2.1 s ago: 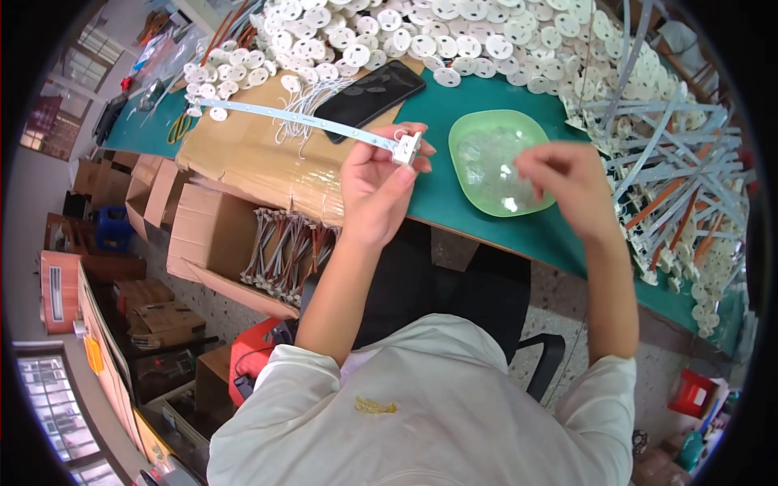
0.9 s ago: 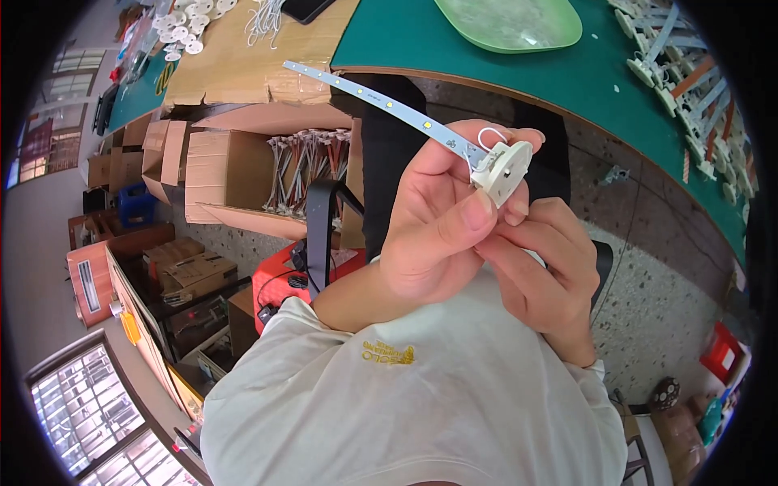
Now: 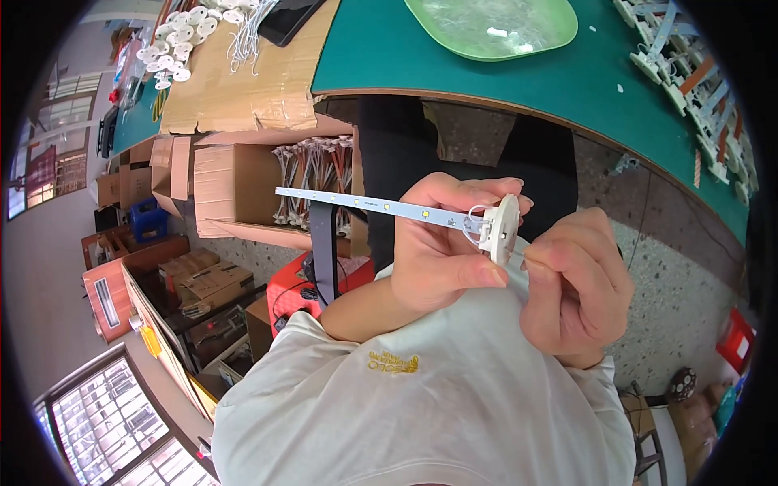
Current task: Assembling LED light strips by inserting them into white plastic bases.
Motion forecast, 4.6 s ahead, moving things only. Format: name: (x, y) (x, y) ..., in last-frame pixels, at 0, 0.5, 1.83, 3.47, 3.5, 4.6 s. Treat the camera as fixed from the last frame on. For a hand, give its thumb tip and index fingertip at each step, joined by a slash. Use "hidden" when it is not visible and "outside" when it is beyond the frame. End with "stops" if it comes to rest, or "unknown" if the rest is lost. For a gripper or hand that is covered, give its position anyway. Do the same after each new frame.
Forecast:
LED strip with round white base: (407, 211) (391, 224) (341, 183) hidden hidden hidden
left hand: (492, 301)/(477, 204) (495, 309)/(480, 219) (490, 271)/(475, 203) (180, 29)/(208, 31) (207, 40)/(239, 47) (523, 119)/(513, 66)
right hand: (523, 255)/(530, 246) (524, 253)/(531, 241) (508, 233)/(509, 225) (572, 81)/(587, 67) (570, 76)/(584, 64) (596, 98)/(597, 83)

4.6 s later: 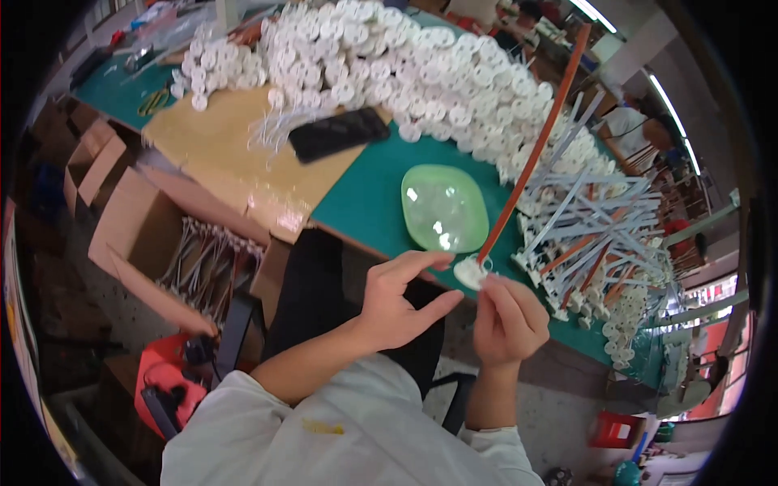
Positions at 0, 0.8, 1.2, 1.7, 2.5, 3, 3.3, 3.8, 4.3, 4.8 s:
LED strip with round white base: (529, 168) (446, 266) (427, 231) (433, 243) (343, 171) (341, 136) (342, 130) (357, 238) (364, 292) (358, 297)
left hand: (444, 287)/(448, 259) (433, 357)/(444, 331) (421, 350)/(438, 342) (417, 350)/(435, 345) (397, 264)/(410, 233) (405, 199)/(404, 178) (407, 198)/(405, 180) (408, 310)/(420, 255) (405, 346)/(421, 298) (402, 345)/(415, 309)
right hand: (486, 282)/(490, 277) (440, 353)/(453, 346) (431, 347)/(439, 339) (437, 347)/(440, 339) (464, 260)/(468, 244) (477, 231)/(477, 221) (482, 233)/(482, 223) (440, 327)/(440, 322) (401, 356)/(408, 352) (433, 347)/(438, 345)

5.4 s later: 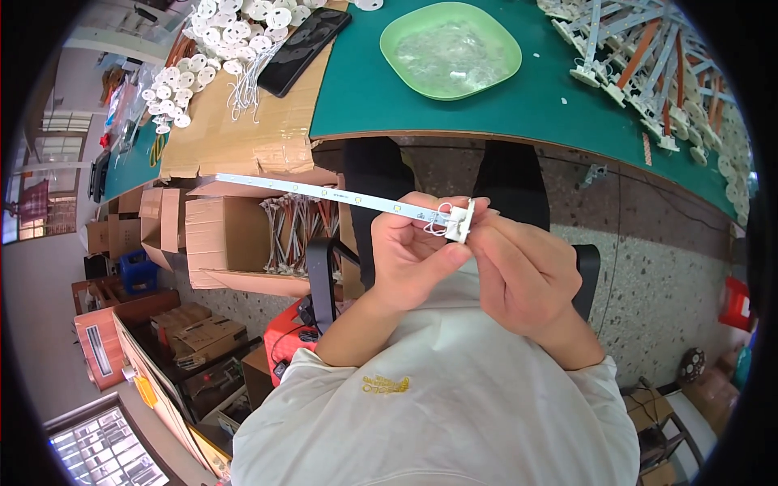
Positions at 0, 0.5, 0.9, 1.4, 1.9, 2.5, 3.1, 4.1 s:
LED strip with round white base: (359, 199) (374, 207) (308, 196) (211, 101) (146, 82) hidden hidden hidden
LED strip with round white base: outside outside outside outside outside outside outside (391, 81)
left hand: (458, 259)/(454, 210) (448, 243)/(446, 208) (413, 221)/(403, 181) (296, 194)/(299, 141) (168, 97)/(170, 94) (165, 48)/(144, 42) (337, 58)/(350, 58) (417, 187)/(470, 209)
right hand: (483, 239)/(482, 231) (481, 234)/(482, 228) (435, 204)/(430, 199) (350, 165)/(315, 122) (606, 93)/(609, 91) (549, 86)/(556, 92) outside (453, 248)/(451, 233)

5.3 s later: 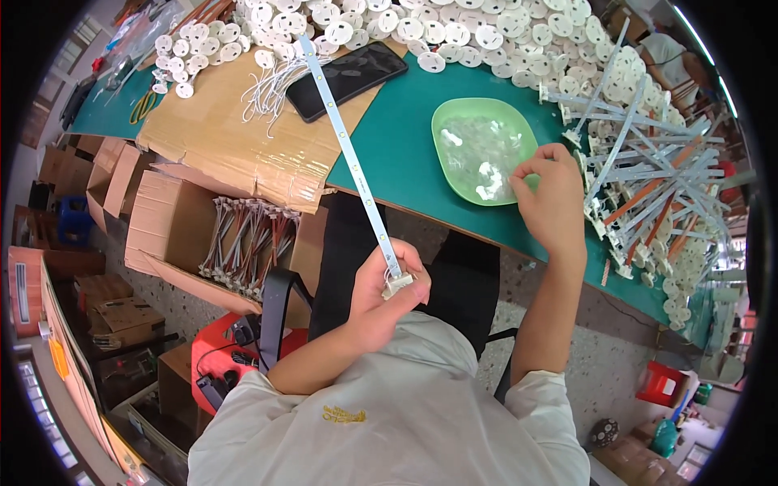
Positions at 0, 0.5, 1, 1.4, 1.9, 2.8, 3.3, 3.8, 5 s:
LED strip with round white base: (356, 173) (351, 165) (336, 172) (365, 196) (382, 216) (400, 227) (307, 225) (292, 300) (305, 292)
left hand: (422, 284)/(415, 266) (417, 277)/(408, 264) (435, 286)/(410, 267) (447, 301)/(424, 283) (449, 311)/(425, 294) (444, 327)/(422, 320) (404, 290)/(371, 264) (352, 285)/(389, 287) (368, 279)/(404, 285)
right hand: (516, 181)/(522, 174) (520, 168)/(522, 158) (520, 173)/(516, 172) (459, 309)/(464, 307) (481, 308)/(483, 295) (466, 327)/(467, 321) (484, 316)/(485, 315) (398, 311)/(402, 312) (408, 308)/(409, 308)

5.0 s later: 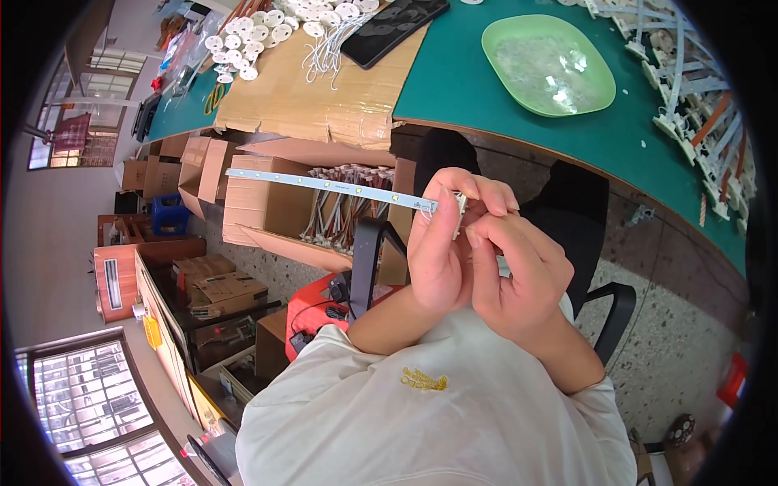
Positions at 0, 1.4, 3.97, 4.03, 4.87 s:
LED strip with round white base: (353, 191) (203, 27) hidden hidden hidden
LED strip with round white base: (677, 70) hidden (515, 64) (508, 64) outside
left hand: (436, 192)/(473, 196) (206, 57)/(207, 68) (526, 217)/(555, 210) (524, 214)/(552, 206) (428, 54)/(447, 58)
right hand: (483, 228)/(482, 225) (654, 151)/(657, 147) (543, 250)/(543, 242) (541, 248)/(539, 238) (557, 104)/(552, 95)

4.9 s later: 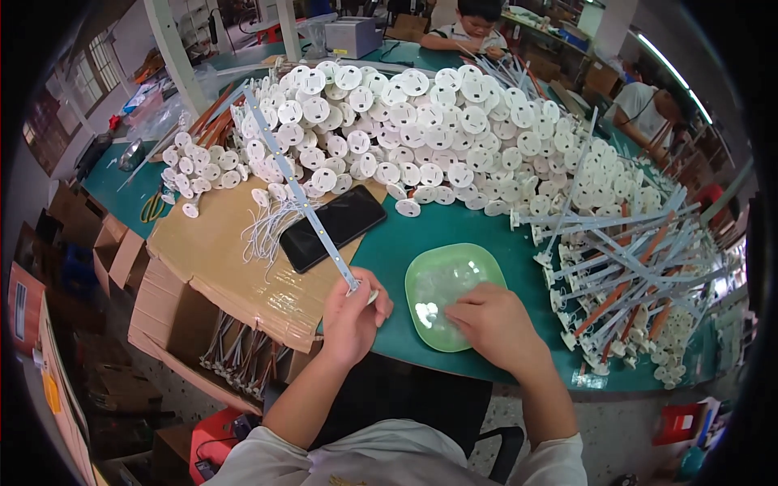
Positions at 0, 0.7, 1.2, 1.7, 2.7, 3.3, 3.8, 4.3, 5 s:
LED strip with round white base: (304, 204) (331, 185) (341, 179) (348, 179) (326, 226) (341, 422) (359, 426) (341, 417) (175, 295)
left hand: (358, 281)/(373, 285) (391, 285)/(391, 281) (394, 273)/(390, 270) (398, 277)/(395, 277) (380, 288)/(389, 291) (384, 445)/(414, 399) (401, 452)/(441, 417) (399, 453)/(432, 414) (263, 327)/(280, 291)
right hand: (458, 320)/(455, 314) (454, 324)/(451, 316) (477, 290)/(472, 286) (465, 309)/(457, 284) (479, 350)/(476, 342) (429, 441)/(432, 439) (428, 441)/(431, 437) (420, 446)/(422, 448) (506, 408)/(503, 403)

